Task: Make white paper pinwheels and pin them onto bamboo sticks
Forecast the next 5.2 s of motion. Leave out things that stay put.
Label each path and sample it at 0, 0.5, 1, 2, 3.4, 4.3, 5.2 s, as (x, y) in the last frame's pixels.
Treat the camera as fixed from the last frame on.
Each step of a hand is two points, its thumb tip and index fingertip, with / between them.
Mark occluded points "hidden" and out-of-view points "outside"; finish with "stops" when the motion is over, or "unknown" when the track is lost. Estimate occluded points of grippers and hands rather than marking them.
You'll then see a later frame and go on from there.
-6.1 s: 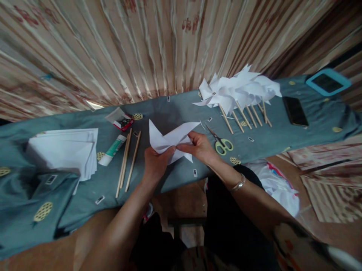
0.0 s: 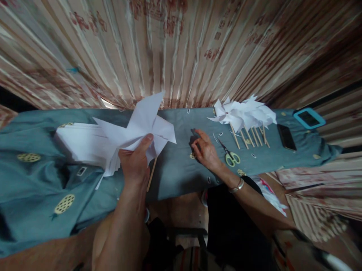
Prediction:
white paper pinwheel: (145, 133) (166, 137) (168, 137) (187, 149) (189, 150) (192, 151) (192, 152)
metal thumbtack: (191, 145) (194, 145) (192, 152) (195, 155) stops
left hand: (154, 134)/(147, 133) (172, 138)/(166, 137) (175, 140)/(169, 138) (194, 153)/(189, 147) (195, 156)/(192, 150) stops
right hand: (192, 145)/(191, 147) (196, 147)/(193, 146) (194, 153)/(192, 153) (197, 156)/(198, 157) (196, 154)/(197, 156) (198, 156)/(203, 135) (197, 156)/(200, 137)

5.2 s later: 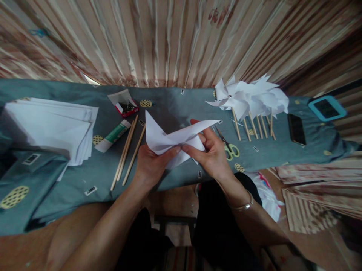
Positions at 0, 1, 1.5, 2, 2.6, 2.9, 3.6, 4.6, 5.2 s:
white paper pinwheel: (177, 142) (177, 142) (177, 142) (176, 142) (176, 143) (175, 143) (175, 143) (177, 145) (189, 143)
bamboo stick: (134, 155) (134, 155) (134, 155) (134, 155) (134, 155) (134, 155) (134, 155) (134, 155) (142, 131)
left hand: (181, 147)/(176, 141) (181, 148)/(175, 142) (180, 147)/(174, 142) (179, 147)/(172, 143) (179, 147)/(172, 144) (178, 147)/(172, 145) (179, 146)/(173, 142) (181, 146)/(176, 143) (140, 140)/(144, 134)
right hand: (181, 147)/(189, 122) (183, 148)/(186, 128) (182, 147)/(185, 129) (181, 147)/(184, 132) (179, 148)/(182, 135) (178, 148)/(182, 138) (179, 147)/(184, 137) (182, 147)/(185, 137) (195, 146)/(198, 137)

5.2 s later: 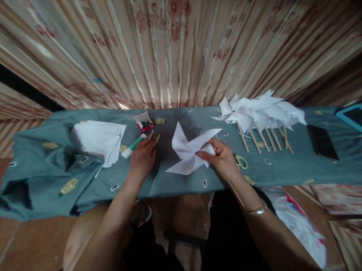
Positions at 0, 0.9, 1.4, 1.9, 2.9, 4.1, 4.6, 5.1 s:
white paper pinwheel: (192, 151) (196, 171) (202, 172) (204, 172) (202, 175) (198, 171) (193, 166) (190, 164)
bamboo stick: (156, 142) (183, 155) (184, 162) (185, 162) (185, 163) (184, 162) (185, 162) (144, 178)
left hand: (154, 149)/(158, 145) (184, 159)/(182, 156) (186, 163)/(187, 165) (187, 164)/(187, 165) (188, 166)/(186, 167) (180, 164)/(184, 165) stops
right hand: (196, 154)/(201, 146) (205, 170)/(203, 151) (213, 169)/(213, 144) (213, 170)/(214, 143) (207, 173)/(206, 150) (205, 165)/(199, 150) (205, 162)/(195, 155) (200, 161)/(194, 154)

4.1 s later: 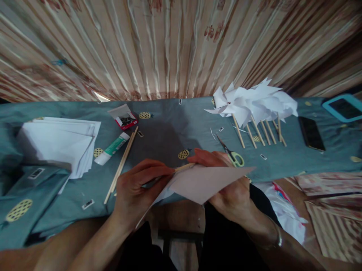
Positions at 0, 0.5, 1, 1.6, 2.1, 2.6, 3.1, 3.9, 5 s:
white paper pinwheel: (192, 183) (186, 175) (182, 171) (195, 151) (195, 152) (193, 153) (191, 154) (190, 152) (198, 110)
bamboo stick: (175, 171) (176, 170) (120, 199) (168, 162) (169, 163) (167, 166) (165, 167) (164, 166) (176, 139)
left hand: (170, 173)/(175, 174) (172, 173)/(176, 175) (172, 173)/(175, 175) (166, 164)/(170, 164) (167, 166)/(171, 167) (165, 169)/(169, 170) (163, 171)/(167, 171) (161, 170)/(165, 170) (174, 146)/(175, 145)
right hand: (201, 174)/(193, 156) (200, 169)/(188, 162) (194, 166)/(187, 159) (202, 150)/(201, 142) (202, 150)/(200, 144) (197, 152)/(198, 146) (196, 152)/(195, 146) (196, 153)/(197, 139) (213, 128)/(201, 128)

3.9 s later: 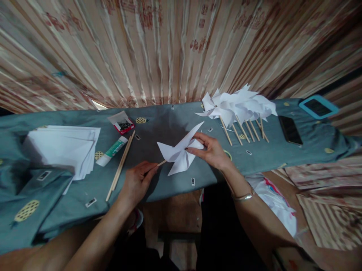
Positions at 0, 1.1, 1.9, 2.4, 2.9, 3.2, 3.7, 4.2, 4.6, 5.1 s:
white paper pinwheel: (182, 151) (187, 114) (184, 113) (188, 116) stops
bamboo stick: (159, 164) (169, 140) (170, 140) (171, 146) (171, 144) (170, 144) (172, 143) (171, 148) stops
left hand: (157, 167)/(161, 168) (167, 146)/(169, 145) (168, 148)/(172, 145) (172, 150)/(174, 147) stops
right hand: (187, 151)/(188, 139) (199, 128)/(191, 130) (191, 133)/(189, 137) (185, 137)/(182, 141) (215, 121)/(213, 120) (201, 128)/(203, 124) (195, 132)/(194, 134) (189, 138)/(187, 139) (186, 145)/(183, 144) (214, 121)/(215, 119)

